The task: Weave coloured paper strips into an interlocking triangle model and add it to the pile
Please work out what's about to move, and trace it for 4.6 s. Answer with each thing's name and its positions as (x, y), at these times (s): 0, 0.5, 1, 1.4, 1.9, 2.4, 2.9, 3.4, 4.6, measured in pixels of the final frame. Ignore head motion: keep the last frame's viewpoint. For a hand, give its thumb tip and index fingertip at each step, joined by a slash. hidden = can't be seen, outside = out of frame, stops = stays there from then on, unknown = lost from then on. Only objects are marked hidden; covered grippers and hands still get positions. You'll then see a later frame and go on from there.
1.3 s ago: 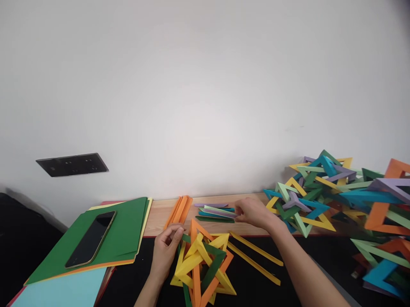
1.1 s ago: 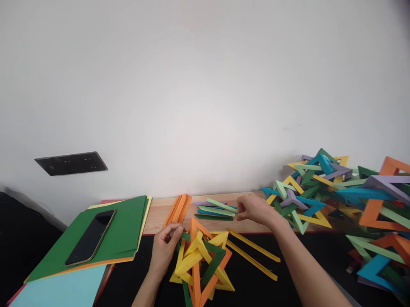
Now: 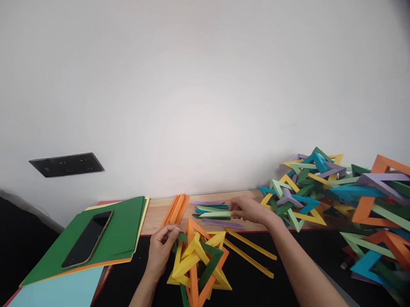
light green paper strip: (216, 214) (216, 219) (226, 224) (235, 228) stops
dark green paper strip: (210, 217) (210, 217) (210, 217) (210, 217) (210, 217) (217, 215) (232, 222) stops
blue paper strip: (217, 206) (217, 206) (217, 206) (217, 206) (218, 207) (220, 206) (222, 206) (231, 206) (237, 233)
right hand: (237, 214)/(233, 216) (230, 225)/(234, 222) (245, 225)/(247, 222) (234, 225)/(236, 223) (225, 214)/(229, 215) (232, 215)/(234, 212) (232, 209)/(234, 204) (257, 212)/(252, 213) unknown

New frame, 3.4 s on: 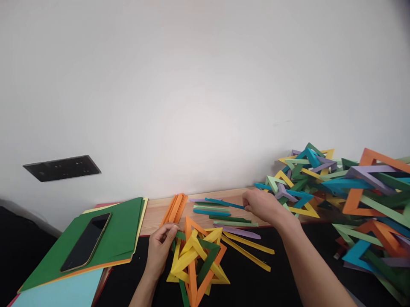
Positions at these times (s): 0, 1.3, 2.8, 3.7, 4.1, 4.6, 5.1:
purple paper strip: (242, 232) (242, 232) (236, 223) (224, 203) stops
dark green paper strip: (229, 219) (229, 219) (229, 219) (229, 219) (224, 215) (217, 210) (213, 212)
blue paper strip: (225, 203) (232, 230) stops

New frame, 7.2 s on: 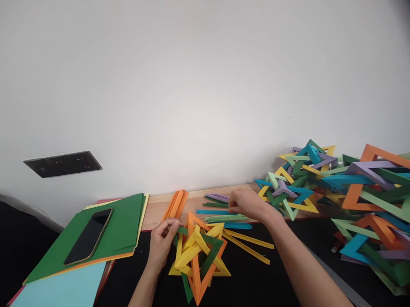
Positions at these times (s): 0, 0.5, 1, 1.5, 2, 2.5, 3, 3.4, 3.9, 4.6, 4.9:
blue paper strip: (216, 212) (231, 224) (232, 220) stops
yellow paper strip: (249, 239) (249, 239) (237, 235) (243, 235) stops
left hand: (178, 223)/(181, 227) (179, 222)/(181, 227) (179, 223)/(181, 227) (179, 223)/(181, 228) (173, 217)/(174, 226) (172, 216)/(173, 225) (173, 217)/(175, 225) (172, 217)/(175, 226) (177, 224)/(177, 223) (178, 238)/(182, 239) (175, 232)/(179, 233)
right hand: (231, 210)/(233, 213) (245, 223)/(243, 220) (264, 261)/(248, 241) (249, 227)/(246, 231) (244, 204)/(240, 208) (242, 197)/(238, 201) (235, 203)/(237, 201) (232, 202)/(232, 200) (232, 201)/(234, 196) (253, 176)/(251, 179) (257, 179)/(255, 183)

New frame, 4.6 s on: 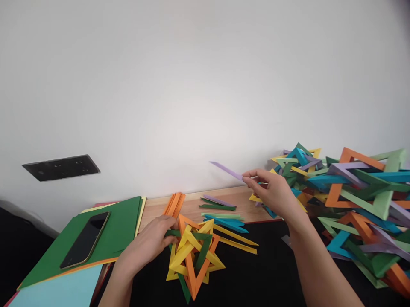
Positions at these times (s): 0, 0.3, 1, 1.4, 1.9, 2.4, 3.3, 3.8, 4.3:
yellow, orange and green woven triangle model: (194, 254) (194, 250) (193, 247) (195, 245) hidden hidden (192, 251) (207, 245) (193, 253)
purple paper strip: (229, 172) (234, 183) (221, 202) (220, 203) (219, 196) (220, 207) (221, 203) (225, 198) (226, 197)
left hand: (174, 238)/(178, 239) (171, 232)/(175, 233) (172, 225)/(176, 231) (174, 225)/(176, 230) unknown
right hand: (244, 178)/(243, 181) (246, 181)/(246, 184) (238, 191)/(238, 196) (235, 190)/(236, 197) (237, 190)/(237, 193) (236, 191)/(235, 192) (236, 188)/(236, 194) (241, 186)/(241, 190) (243, 185)/(243, 188)

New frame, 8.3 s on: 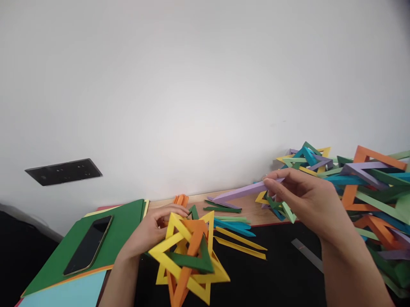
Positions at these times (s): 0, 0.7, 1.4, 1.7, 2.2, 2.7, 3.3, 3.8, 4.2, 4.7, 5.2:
yellow, orange and green woven triangle model: hidden (198, 261) (208, 261) (209, 263) (210, 262) (218, 268) (217, 266) (216, 260) (215, 256) (199, 258) (199, 256)
purple paper strip: (243, 190) (230, 205) (227, 219) (214, 230) (213, 222) (217, 239) (219, 262) (201, 261) (196, 260) (180, 250) (181, 249)
right hand: (265, 183)/(264, 184) (248, 191)/(248, 192) (239, 199)/(236, 197) (220, 211)/(217, 205) (217, 202)/(209, 192) (212, 224)/(208, 219) (214, 241)/(213, 238) (204, 226)/(204, 225) (212, 214)/(210, 215) (230, 208)/(226, 212) (225, 215)/(227, 221)

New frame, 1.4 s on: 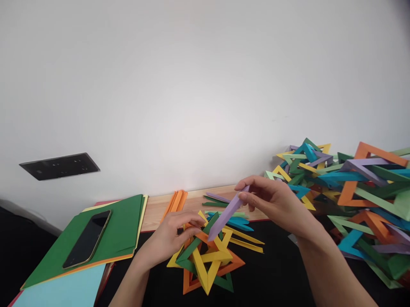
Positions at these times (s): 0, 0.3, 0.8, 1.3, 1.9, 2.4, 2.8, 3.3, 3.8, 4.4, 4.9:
yellow, orange and green woven triangle model: (206, 255) (208, 257) (209, 256) (217, 262) (216, 260) (214, 254) (213, 250) (198, 252) (197, 251) (191, 254) (188, 255)
purple paper strip: (227, 214) (213, 225) (212, 217) (216, 233) (217, 256) (200, 256) (195, 254) (179, 245) (180, 244) (174, 245) (172, 243)
left hand: (201, 228)/(209, 230) (201, 226)/(213, 230) (203, 223)/(216, 222) (211, 222)/(218, 214) (210, 227)/(209, 228) (205, 231)/(206, 225) (206, 233)/(202, 224) (191, 235)/(197, 219) (192, 235)/(195, 230) (188, 237)/(191, 233) (186, 238)/(189, 237)
right hand: (239, 194)/(235, 192) (219, 206)/(216, 201) (217, 198)/(208, 188) (211, 219)/(207, 214) (213, 236)/(211, 232) (203, 221)/(203, 220) (211, 209)/(209, 211) (229, 204)/(224, 208) (223, 210)/(225, 216) (228, 199)/(231, 197) (231, 198)/(234, 197)

